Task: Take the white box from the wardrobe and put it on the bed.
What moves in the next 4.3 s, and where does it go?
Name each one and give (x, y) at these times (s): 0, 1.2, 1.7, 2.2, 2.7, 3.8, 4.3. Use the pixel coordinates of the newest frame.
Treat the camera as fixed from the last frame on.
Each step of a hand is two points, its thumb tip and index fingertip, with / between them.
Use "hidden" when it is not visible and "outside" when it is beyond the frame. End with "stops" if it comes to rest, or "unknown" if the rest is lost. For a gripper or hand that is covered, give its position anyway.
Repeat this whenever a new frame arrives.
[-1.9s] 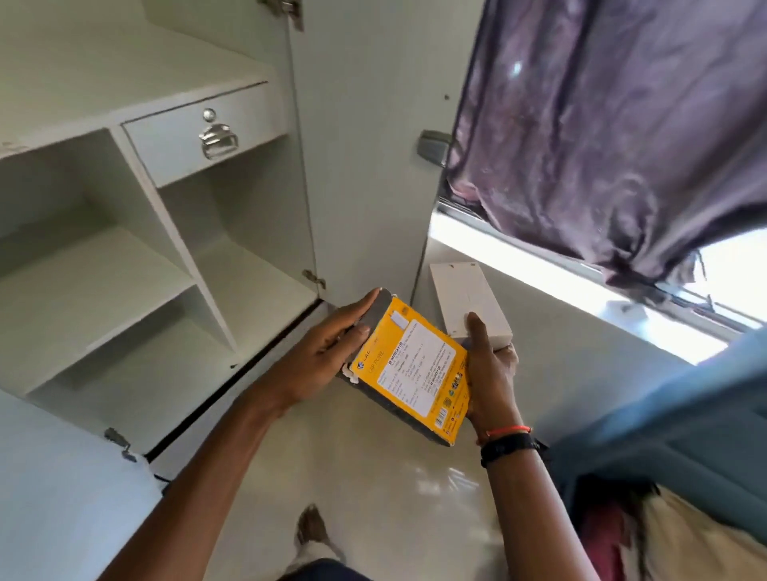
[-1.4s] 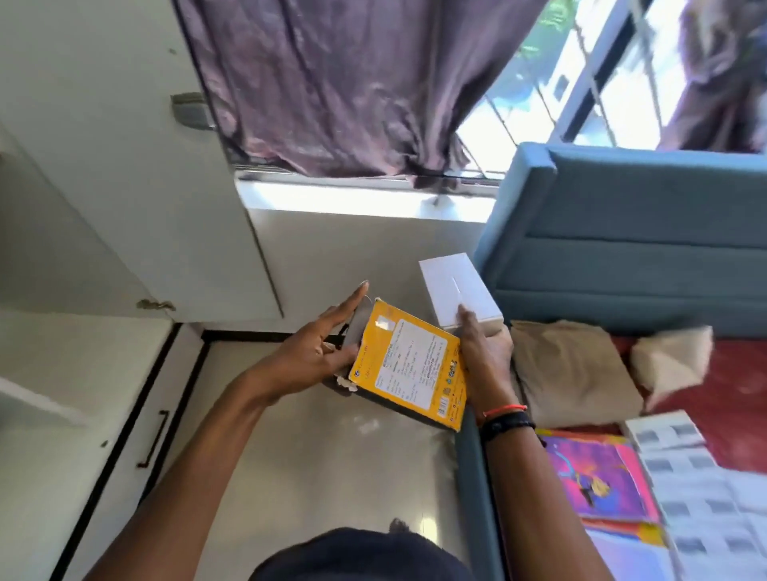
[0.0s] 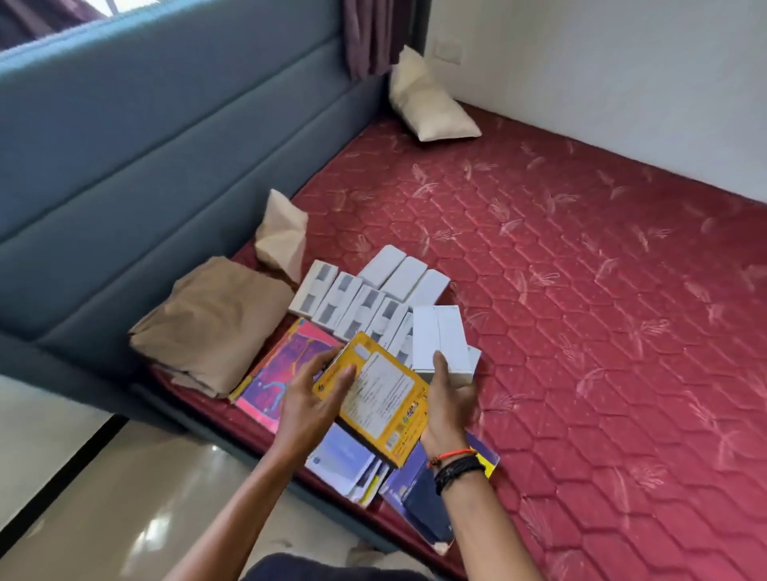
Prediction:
plain white box: (440, 340) (462, 293) (459, 292) (456, 292) (456, 292) hidden hidden
yellow box with white label: (374, 395) (424, 281) (463, 285) (486, 317) (485, 306) hidden hidden
left hand: (356, 365)/(348, 350) (405, 284)/(394, 276) (440, 294)/(432, 288) (425, 324)/(421, 313) (410, 354)/(403, 336) outside outside
right hand: (438, 355)/(446, 360) (455, 318)/(452, 300) (467, 299)/(486, 296) (495, 322)/(503, 318) (456, 345)/(480, 339) outside outside

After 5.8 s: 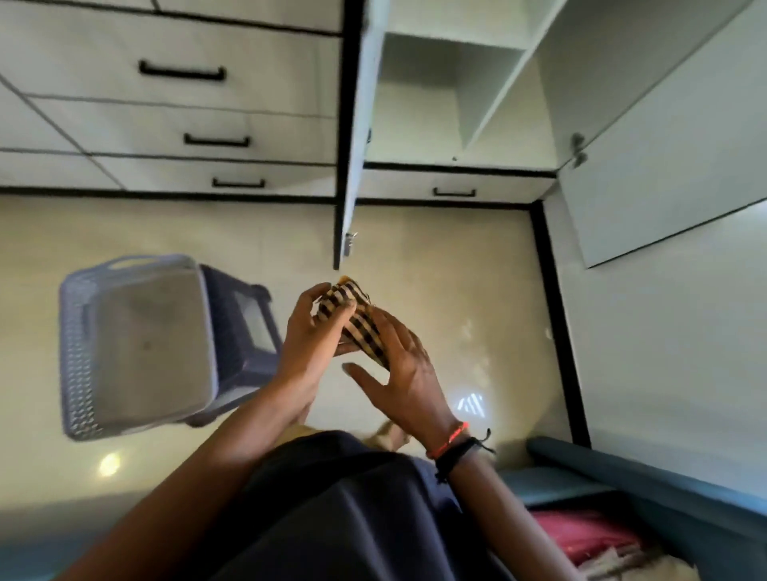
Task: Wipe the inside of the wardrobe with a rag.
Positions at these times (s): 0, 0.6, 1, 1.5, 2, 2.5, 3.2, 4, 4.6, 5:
tan and black checkered rag: (352, 316) (675, 215) outside outside outside outside outside outside outside outside
left hand: (353, 303)/(339, 288) (660, 190)/(634, 202) outside outside outside outside outside outside outside outside
right hand: (350, 365)/(367, 310) (672, 220)/(654, 209) outside outside outside outside outside outside outside outside

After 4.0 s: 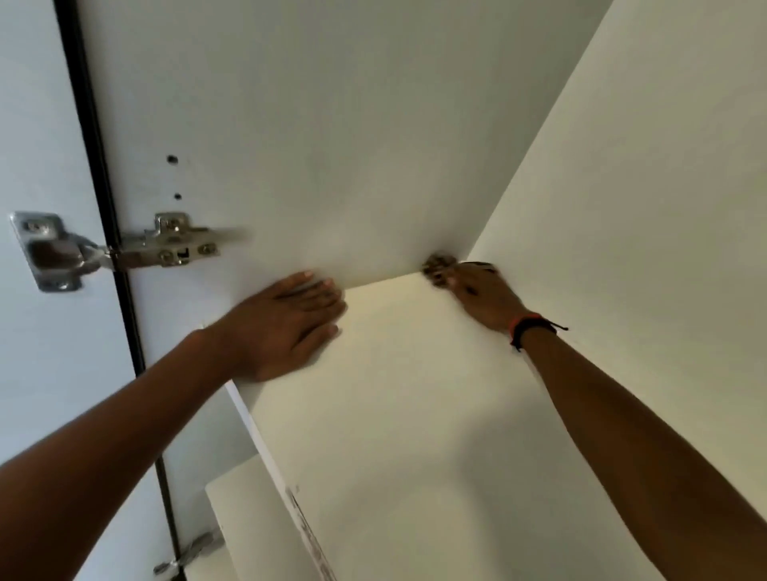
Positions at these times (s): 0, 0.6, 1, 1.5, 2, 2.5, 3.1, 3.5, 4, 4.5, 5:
tan and black checkered rag: (451, 271) (380, 427) (346, 544) (456, 420) (499, 326) (448, 294) (332, 313) (366, 491) outside (552, 477) (563, 357)
left hand: (334, 325)/(333, 308) (330, 336)/(348, 301) (311, 345)/(333, 312) (310, 355)/(323, 321) (319, 355)/(330, 324) (329, 348)/(343, 323) (176, 304)/(259, 262) (242, 352)/(295, 303) (382, 482)/(390, 443) (461, 468)/(440, 392) (475, 474)/(457, 385)
right hand: (445, 280)/(438, 287) (400, 458)/(371, 430) (347, 564)/(334, 517) (446, 444)/(433, 413) (482, 323)/(471, 312) (429, 302)/(418, 295) (327, 337)/(313, 317) (375, 538)/(357, 486) outside (556, 501)/(535, 458) (538, 352)/(517, 346)

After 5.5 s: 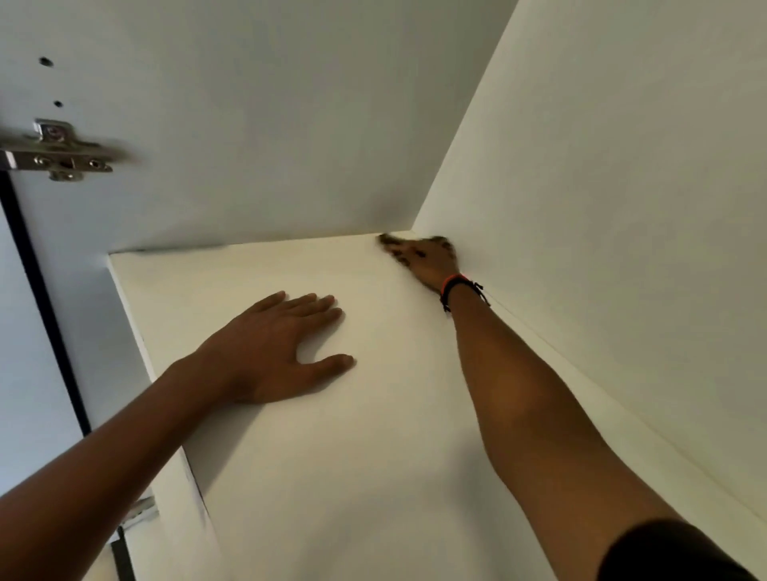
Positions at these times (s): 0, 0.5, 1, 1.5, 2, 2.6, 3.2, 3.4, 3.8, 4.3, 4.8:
tan and black checkered rag: (415, 248) (480, 294) (464, 386) (378, 369) (270, 258) (446, 334) (556, 403) (416, 492) outside outside (620, 409)
left hand: (351, 357)/(348, 298) (330, 336)/(344, 299) (325, 339)/(326, 338) (202, 247)/(224, 207) (131, 225)/(177, 185) (290, 327)/(317, 290) (343, 372)/(360, 336) (336, 373)/(362, 341) (317, 402)/(375, 361) (434, 442)/(463, 391) (507, 404)/(492, 335)
right hand: (392, 250)/(385, 252) (466, 297)/(455, 288) (448, 388)/(441, 370) (345, 388)/(342, 361) (242, 263)/(228, 250) (440, 355)/(427, 336) (537, 407)/(519, 384) (396, 529)/(380, 486) outside outside/(514, 579) (607, 424)/(597, 402)

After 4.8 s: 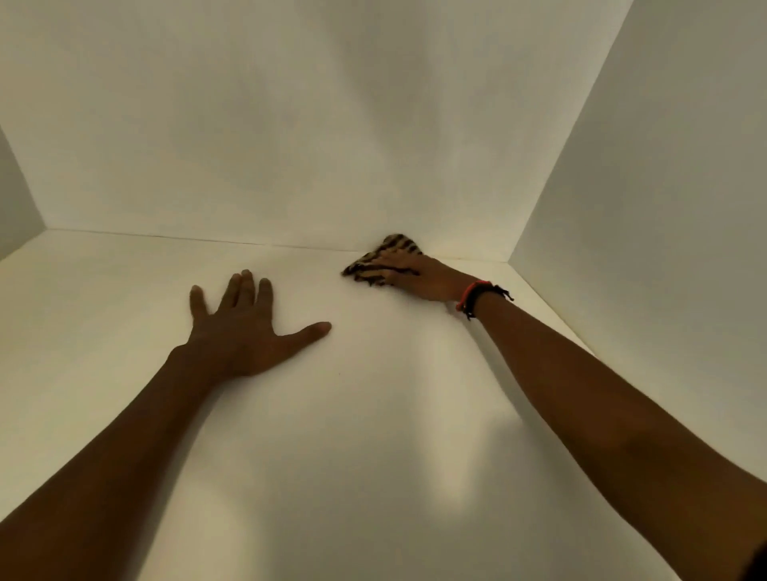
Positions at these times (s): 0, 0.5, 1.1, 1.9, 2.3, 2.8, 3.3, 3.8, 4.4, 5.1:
tan and black checkered rag: (383, 260) (526, 346) (602, 395) (472, 259) (481, 263) (504, 362) (530, 498) (411, 265) (603, 386) outside
left hand: (323, 326)/(265, 278) (302, 294)/(289, 281) (369, 330)/(355, 297) (374, 325)/(362, 289) (373, 322)/(362, 289) (364, 325)/(355, 295) (366, 328)/(356, 300) (357, 320)/(361, 300) (353, 318)/(358, 302) (341, 325)/(350, 305)
right hand: (384, 277)/(369, 266) (496, 366)/(520, 336) (559, 387)/(595, 393) (458, 271)/(466, 260) (472, 274)/(475, 251) (504, 397)/(494, 350) outside/(551, 516) (415, 288)/(415, 271) (601, 417)/(602, 387) outside

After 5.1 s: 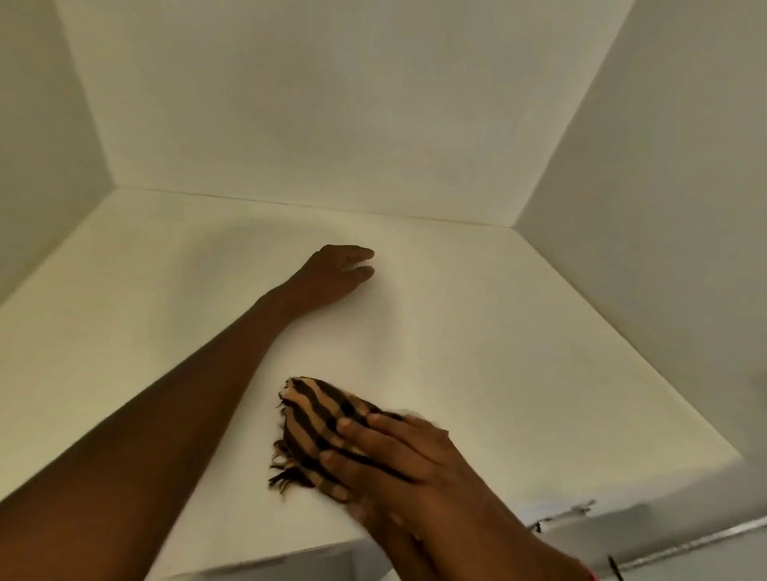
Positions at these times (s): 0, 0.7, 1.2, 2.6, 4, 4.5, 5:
tan and black checkered rag: (326, 436) (159, 375) outside hidden hidden hidden hidden
left hand: (372, 269)/(374, 254) outside unknown
right hand: (357, 482)/(321, 442) (131, 343)/(110, 349) outside unknown

